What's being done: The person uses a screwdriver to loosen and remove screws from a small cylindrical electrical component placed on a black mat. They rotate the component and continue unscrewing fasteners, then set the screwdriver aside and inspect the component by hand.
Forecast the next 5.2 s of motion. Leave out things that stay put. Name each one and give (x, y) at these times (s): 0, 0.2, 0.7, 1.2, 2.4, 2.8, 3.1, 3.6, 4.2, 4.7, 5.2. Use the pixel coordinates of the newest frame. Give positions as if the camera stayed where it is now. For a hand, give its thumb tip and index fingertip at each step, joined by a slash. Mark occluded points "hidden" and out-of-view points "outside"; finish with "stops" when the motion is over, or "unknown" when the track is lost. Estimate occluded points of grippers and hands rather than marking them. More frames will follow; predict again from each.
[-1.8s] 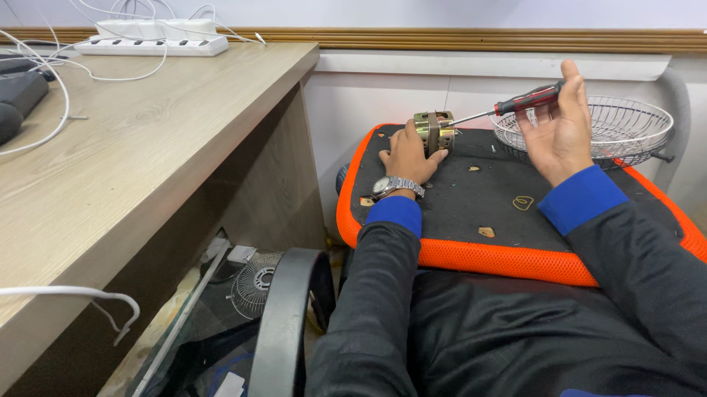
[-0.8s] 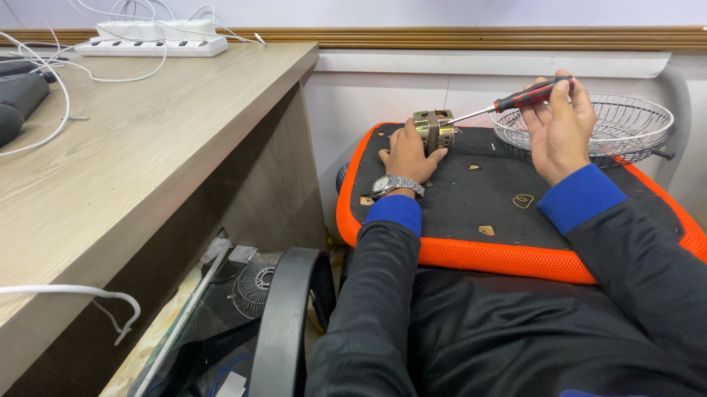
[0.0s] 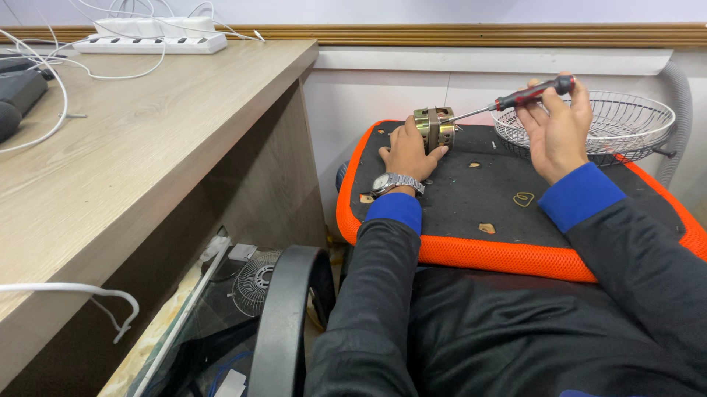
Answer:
red and black screwdriver: (509, 101) (512, 105) (509, 103) (512, 106) (491, 175) stops
right hand: (549, 87)/(560, 72) (552, 86)/(557, 80) (550, 89)/(559, 76) (552, 93)/(559, 77) (477, 143)/(472, 129) (464, 146)/(456, 131) (457, 152)/(450, 128) (454, 149)/(444, 123) (455, 145)/(447, 124) (459, 142)/(448, 120) (458, 136)/(451, 124)

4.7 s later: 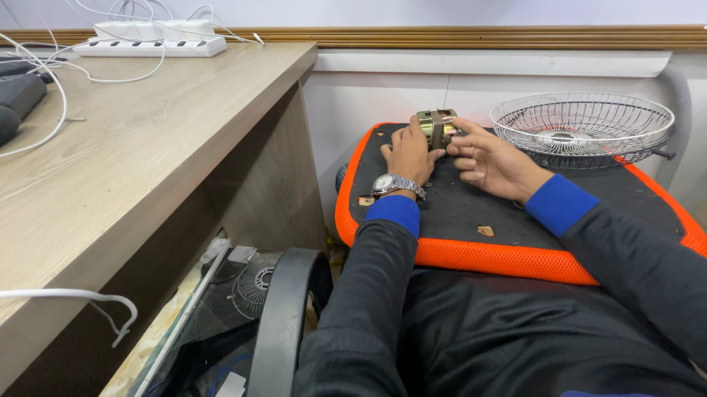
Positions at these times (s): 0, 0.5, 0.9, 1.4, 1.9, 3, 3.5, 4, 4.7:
brass-coloured cylindrical fan motor: (436, 128) (437, 129) (438, 128) (439, 130) (439, 131) (440, 133) (442, 134) (435, 133) (403, 131)
left hand: (441, 154)/(413, 118) (440, 151)/(416, 120) (443, 148)/(417, 121) (446, 156)/(416, 120) (443, 157)/(420, 120) (436, 140)/(418, 115) (438, 138)/(424, 115) (415, 132)/(408, 124) (373, 131)/(374, 120)
right hand: (459, 144)/(448, 122) (458, 138)/(450, 126) (456, 138)/(452, 122) (452, 144)/(457, 126) (457, 130)/(460, 122) (464, 128)/(460, 124) (466, 131)/(461, 123) (467, 129)/(469, 115) (429, 139)/(420, 127)

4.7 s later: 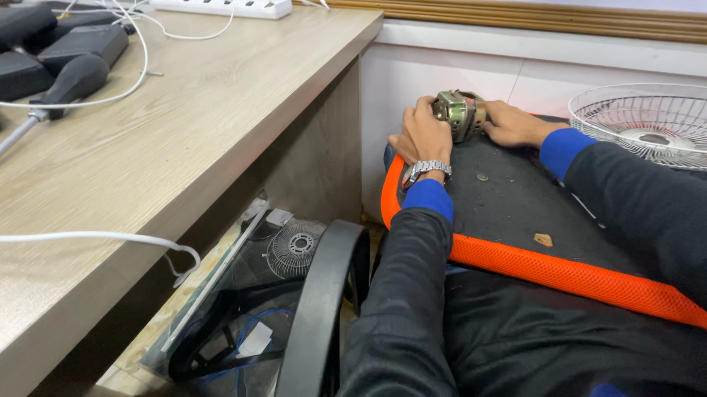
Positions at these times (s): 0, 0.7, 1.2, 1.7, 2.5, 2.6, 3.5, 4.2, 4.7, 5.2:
brass-coloured cylindrical fan motor: (458, 116) (452, 118) (462, 119) (473, 122) (482, 122) (482, 121) (484, 118) (492, 127) stops
left hand: (428, 113)/(431, 102) (426, 114)/(425, 99) (440, 116)/(438, 105) (453, 121)/(446, 111) (496, 129)/(504, 115) (496, 130)/(504, 117) (494, 148)/(491, 138) (481, 124)/(475, 121) (467, 114)/(466, 123) (471, 116)/(460, 122)
right hand: (485, 127)/(476, 113) (493, 154)/(483, 145) (495, 153)/(495, 147) (507, 125)/(514, 125) (505, 124)/(510, 124) (505, 125)/(510, 124) (512, 150)/(535, 141) (504, 149)/(506, 113) (495, 159)/(509, 98) (529, 118)/(523, 126)

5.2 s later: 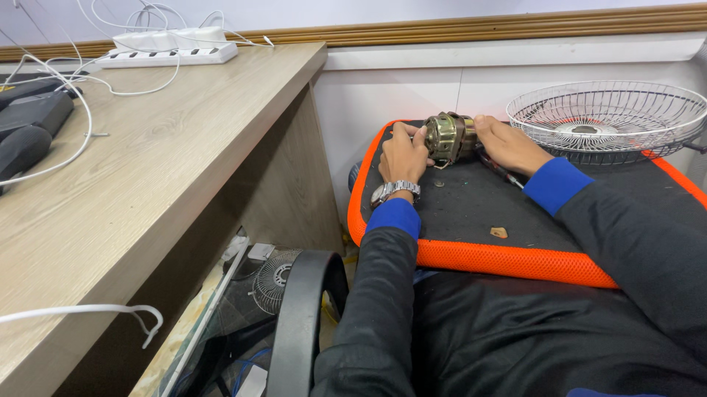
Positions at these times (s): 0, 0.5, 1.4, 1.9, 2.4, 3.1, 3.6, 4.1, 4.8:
small metal screw: hidden hidden (489, 164) hidden hidden (478, 119) (479, 115) (474, 126) (469, 126)
left hand: (424, 129)/(415, 136) (419, 131)/(414, 139) (420, 131)/(415, 140) (423, 131)/(417, 138) (422, 132)/(415, 138) (427, 127)/(420, 129) (435, 127)/(434, 123) (442, 131)/(439, 126) (444, 130)/(440, 128)
right hand: (478, 123)/(476, 131) (474, 128)/(478, 124) (486, 130)/(495, 130) (481, 148)/(491, 149) (476, 151)/(483, 144) (484, 124)/(484, 117) (482, 120)/(482, 114) (480, 132)/(481, 124) (476, 131)/(474, 122)

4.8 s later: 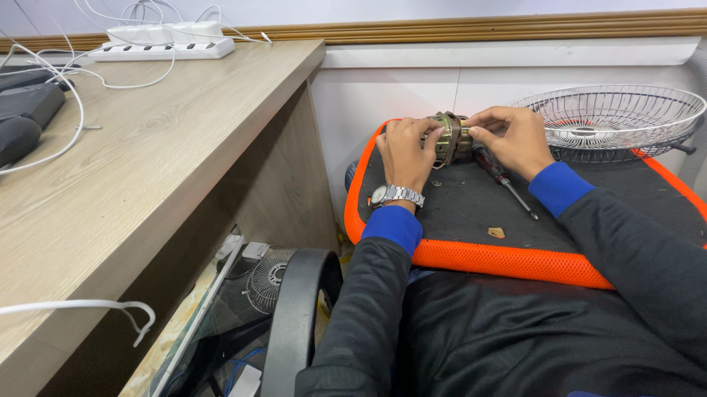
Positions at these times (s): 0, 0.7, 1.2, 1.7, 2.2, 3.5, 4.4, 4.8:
right hand: (473, 131)/(471, 122) (469, 128)/(467, 128) (459, 145)/(461, 127) (449, 148)/(465, 117) (443, 164)/(451, 107) (475, 139)/(477, 126) (473, 140)/(472, 129) (469, 138)/(472, 127)

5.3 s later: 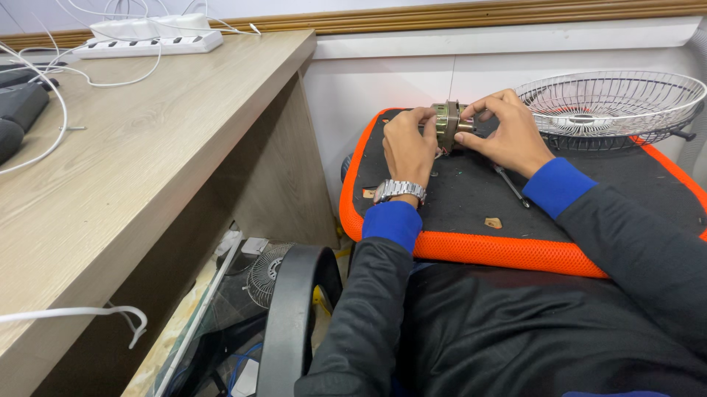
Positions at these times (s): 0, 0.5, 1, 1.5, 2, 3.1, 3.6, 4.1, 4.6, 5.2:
red and black screwdriver: (497, 169) (497, 169) (497, 169) (497, 169) (497, 169) (497, 169) (497, 169) (513, 138) (521, 87) (547, 80)
left hand: (432, 115)/(431, 111) (436, 118)/(434, 107) (435, 117)/(432, 107) (434, 119)/(437, 113) (433, 121)/(436, 108) (459, 124)/(448, 111) (453, 122)/(449, 111) (452, 122)/(452, 106) (456, 125)/(459, 114) (466, 125)/(452, 114)
right hand: (458, 141)/(466, 119) (460, 134)/(465, 117) (457, 128)/(465, 117) (456, 130)/(463, 118) (460, 121)/(464, 117) (471, 119)/(472, 114) (474, 135)/(492, 131) (499, 124)/(490, 123) (533, 79)/(553, 54) (559, 78)/(625, 45)

